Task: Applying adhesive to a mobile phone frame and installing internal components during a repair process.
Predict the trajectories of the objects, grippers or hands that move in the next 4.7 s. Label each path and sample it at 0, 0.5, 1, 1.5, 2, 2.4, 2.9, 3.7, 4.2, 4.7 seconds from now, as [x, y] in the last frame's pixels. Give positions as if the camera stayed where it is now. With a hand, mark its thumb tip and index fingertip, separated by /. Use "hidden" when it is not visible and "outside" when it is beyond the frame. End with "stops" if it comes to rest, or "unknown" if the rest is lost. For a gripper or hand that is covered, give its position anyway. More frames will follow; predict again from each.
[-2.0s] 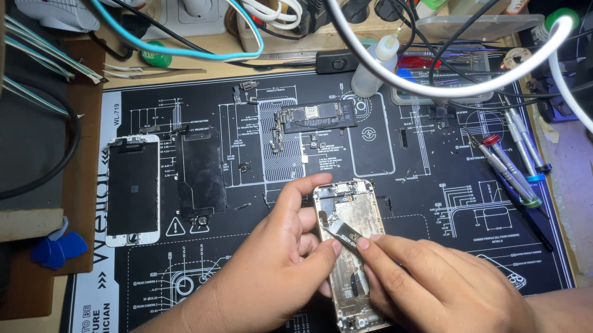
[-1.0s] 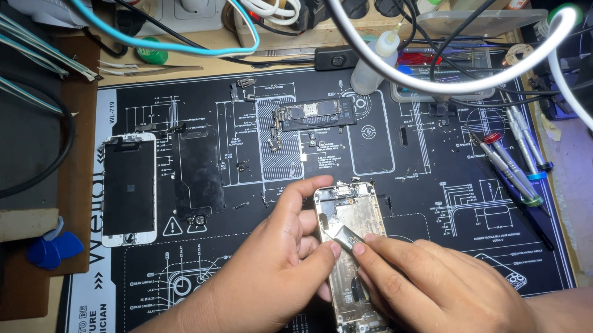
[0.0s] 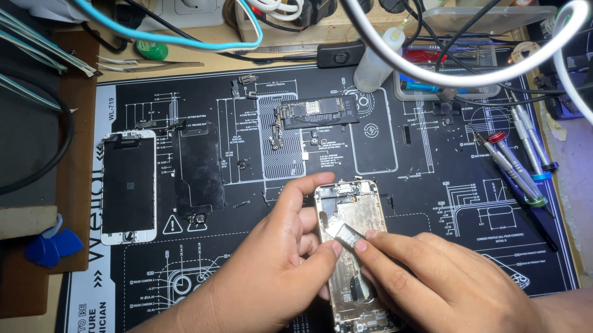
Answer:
right hand: [390, 294]/[362, 246] [379, 282]/[363, 245] [374, 286]/[360, 248] [376, 281]/[363, 245] [369, 283]/[360, 248] [371, 277]/[363, 247] [379, 287]/[358, 248] [390, 277]/[362, 245] [387, 284]/[362, 244] [370, 275]/[361, 245]

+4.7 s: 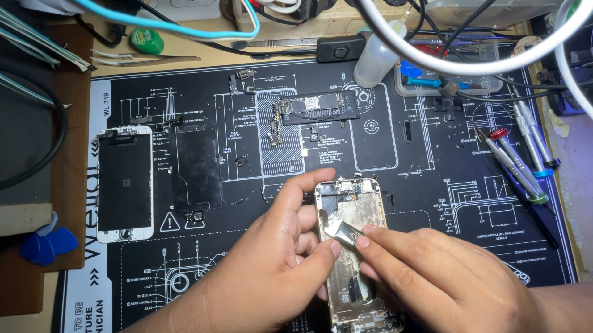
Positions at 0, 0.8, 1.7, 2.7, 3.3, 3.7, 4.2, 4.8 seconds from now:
left hand: [337, 244]/[339, 175] [338, 247]/[340, 176] [336, 243]/[343, 176] [344, 249]/[342, 177] [347, 252]/[344, 178] stops
right hand: [369, 273]/[361, 243] [364, 277]/[360, 247] [376, 284]/[362, 246] [367, 278]/[362, 248] [370, 279]/[359, 247] [386, 289]/[366, 247] [374, 283]/[363, 245] [370, 282]/[363, 249]

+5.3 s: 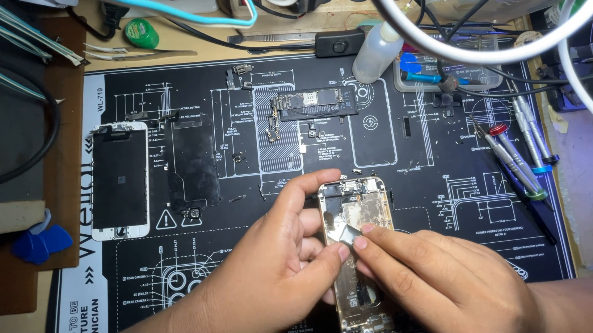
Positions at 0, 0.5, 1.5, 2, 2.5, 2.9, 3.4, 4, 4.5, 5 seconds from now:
left hand: [347, 250]/[344, 174] [348, 253]/[346, 178] [351, 252]/[348, 178] [350, 251]/[347, 176] [351, 254]/[349, 181] [351, 254]/[349, 180] [351, 256]/[349, 179] [344, 249]/[349, 186] [334, 251]/[341, 192] [331, 247]/[342, 190]
right hand: [375, 280]/[362, 243] [399, 305]/[364, 242] [372, 280]/[362, 244] [374, 280]/[361, 243] [372, 282]/[362, 246] [372, 278]/[363, 244] [375, 286]/[363, 246] [385, 289]/[359, 245] [372, 283]/[349, 244] [385, 286]/[355, 245]

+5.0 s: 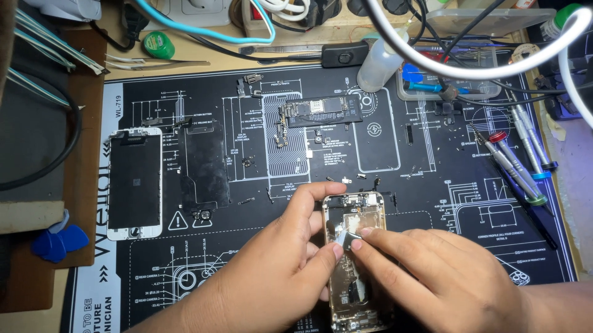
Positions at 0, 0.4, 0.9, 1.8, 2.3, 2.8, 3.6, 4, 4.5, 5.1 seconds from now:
wide flat black pry blade with QR label: [351, 239] [391, 233] [471, 177] [492, 195] stops
slim dark metal pry tool: [536, 217] [536, 217] [536, 217] [536, 217] [539, 209] [542, 200] [375, 264] [361, 242] [356, 249] [357, 241]
left hand: [337, 248]/[347, 193] [339, 238]/[347, 186] [338, 235]/[348, 186] [339, 237]/[349, 188] [340, 235]/[348, 185] [343, 239]/[353, 188] [338, 235]/[344, 184] [338, 235]/[343, 182] stops
right hand: [389, 284]/[360, 245] [425, 261]/[403, 223] [477, 190]/[474, 167] [534, 182]/[536, 187] [511, 193]/[523, 197] [515, 190]/[527, 193] [423, 318]/[402, 300] [402, 301]/[396, 293] [391, 317]/[357, 295] [398, 319]/[359, 280]

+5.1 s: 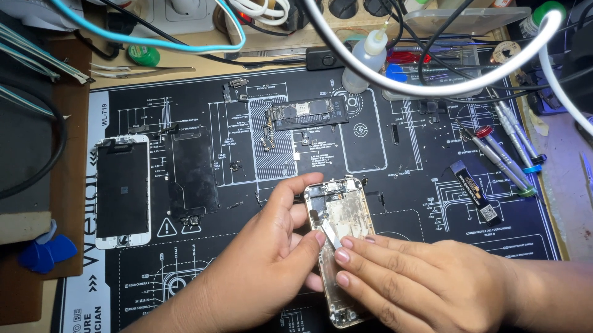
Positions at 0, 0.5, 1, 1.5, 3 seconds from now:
right hand: [383, 317]/[345, 279] [385, 305]/[350, 264] [373, 306]/[340, 266] [382, 292]/[345, 258] [384, 296]/[349, 260]

